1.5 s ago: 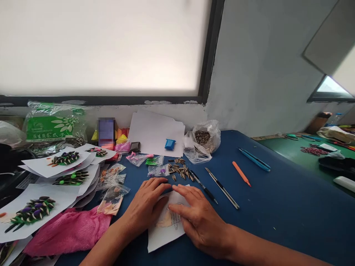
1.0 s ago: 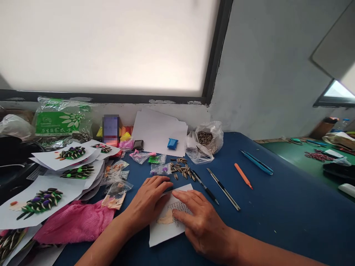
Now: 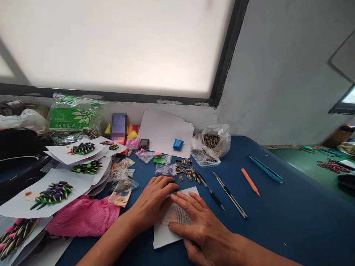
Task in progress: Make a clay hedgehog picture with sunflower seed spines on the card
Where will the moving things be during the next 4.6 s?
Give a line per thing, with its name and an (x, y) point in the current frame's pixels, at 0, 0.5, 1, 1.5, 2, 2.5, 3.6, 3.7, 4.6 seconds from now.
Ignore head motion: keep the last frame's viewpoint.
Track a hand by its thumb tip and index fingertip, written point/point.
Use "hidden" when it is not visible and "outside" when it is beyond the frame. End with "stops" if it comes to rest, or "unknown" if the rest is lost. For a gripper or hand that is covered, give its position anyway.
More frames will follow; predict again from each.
left hand: (170, 194)/(179, 189) (172, 193)/(179, 189) (171, 194)/(179, 189) (169, 193)/(179, 189) (170, 193)/(179, 189) (171, 193)/(179, 189) (172, 194)/(179, 190) (172, 194)/(179, 189) (163, 176)/(166, 173)
right hand: (186, 241)/(168, 230) (188, 233)/(174, 225) (188, 237)/(174, 230) (186, 242)/(172, 228) (179, 255)/(166, 229) (185, 237)/(176, 227) (179, 245)/(170, 213) (179, 247)/(171, 216) (209, 193)/(195, 192)

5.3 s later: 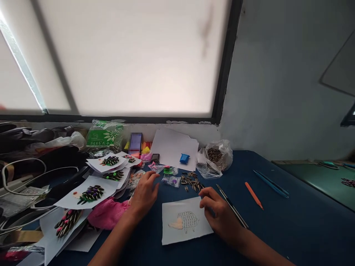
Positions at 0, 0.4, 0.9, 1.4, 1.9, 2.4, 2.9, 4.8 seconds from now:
clear bag of pink clay: (158, 168) (158, 168) (166, 167) (158, 158) (173, 180) (183, 165) (145, 165) (145, 165)
left hand: (158, 182)/(161, 176) (166, 185)/(170, 185) (160, 171)/(167, 164) (167, 155)/(166, 155) (174, 174)/(171, 176) (168, 188)/(172, 183) (164, 191)/(162, 178) (166, 185)/(164, 175)
right hand: (208, 206)/(202, 212) (209, 207)/(202, 214) (208, 203)/(202, 208) (207, 198)/(197, 191) (192, 192)/(192, 202) (187, 171)/(184, 173) (170, 164)/(171, 161) unknown

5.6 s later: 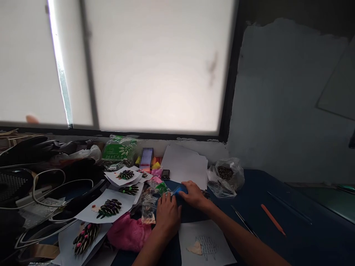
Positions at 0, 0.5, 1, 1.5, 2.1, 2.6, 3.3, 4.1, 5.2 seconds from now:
blue clay packet: (181, 190) (180, 190) (180, 190) (179, 190) (194, 194) (200, 209) (200, 200) (195, 205) (194, 207)
left hand: (178, 205)/(175, 195) (178, 206)/(177, 196) (177, 204)/(176, 194) (178, 205)/(175, 194) (197, 198)/(198, 192) (203, 203)/(202, 200) (206, 199)/(202, 199) (201, 206)/(196, 206) (204, 203)/(198, 205)
right hand: (178, 189)/(179, 184) (157, 171)/(158, 167) (165, 177)/(166, 173) (178, 189)/(179, 185) (196, 188)/(194, 194) (204, 198)/(206, 209) (205, 200)/(208, 209) (197, 210)/(197, 215) (197, 211)/(195, 214)

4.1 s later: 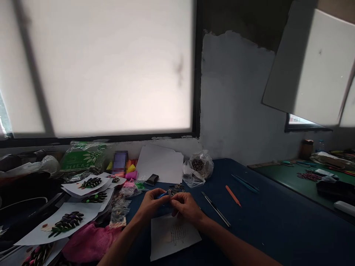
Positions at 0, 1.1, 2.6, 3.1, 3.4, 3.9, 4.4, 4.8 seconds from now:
blue clay packet: (165, 196) (165, 198) (165, 193) (167, 194) (171, 192) (171, 192) (171, 191) (173, 193)
left hand: (172, 195)/(168, 197) (173, 192)/(170, 196) (173, 192)/(170, 187) (172, 194)/(171, 188) (171, 191)/(168, 184) (173, 190)/(170, 200) (167, 193)/(166, 200) (171, 195)/(170, 196)
right hand: (167, 200)/(169, 205) (168, 201)/(166, 204) (169, 197)/(171, 202) (170, 197)/(172, 200) (171, 194)/(175, 199) (171, 193)/(176, 201) (175, 192)/(176, 201) (178, 191)/(182, 198)

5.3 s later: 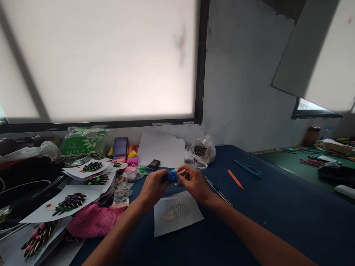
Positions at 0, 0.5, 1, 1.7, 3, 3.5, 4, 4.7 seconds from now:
blue clay packet: (172, 176) (169, 179) (170, 182) (167, 181) (162, 179) (161, 178) (162, 180) (156, 190)
left hand: (172, 179)/(171, 181) (172, 180)/(173, 181) (175, 184)/(176, 187) (176, 175)/(173, 182) (171, 172)/(169, 174) (174, 180)/(170, 176) (177, 182)/(170, 180) (163, 180)/(160, 173)
right hand: (176, 175)/(176, 175) (172, 183)/(169, 177) (175, 186)/(175, 181) (171, 187)/(173, 180) (173, 183)/(171, 178) (173, 181)/(169, 178) (173, 188)/(172, 187) (172, 180)/(173, 178)

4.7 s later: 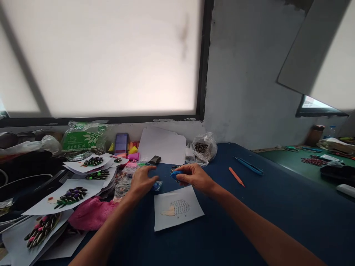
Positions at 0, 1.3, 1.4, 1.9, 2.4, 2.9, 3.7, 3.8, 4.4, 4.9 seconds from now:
blue clay packet: (157, 185) hidden hidden (147, 181) stops
piece of blue clay: (176, 176) (177, 181) (177, 182) (176, 181) (177, 184) (177, 178) (177, 178) (178, 179) (176, 179) (178, 183)
left hand: (164, 176)/(161, 169) (183, 186)/(179, 187) (184, 187)/(179, 188) (183, 190)/(180, 192) (186, 192)/(184, 193) (184, 186)/(179, 188) (179, 177)/(176, 180) (181, 181)/(179, 179) (182, 185)/(180, 181) (182, 184)/(177, 188)
right hand: (173, 176)/(173, 174) (178, 178)/(178, 180) (177, 180)/(176, 180) (177, 178)/(177, 183) (177, 177)/(180, 185) (180, 172)/(181, 180) (178, 180)/(179, 182) (178, 181)/(181, 181) (178, 184)/(179, 180) (177, 181)/(177, 180)

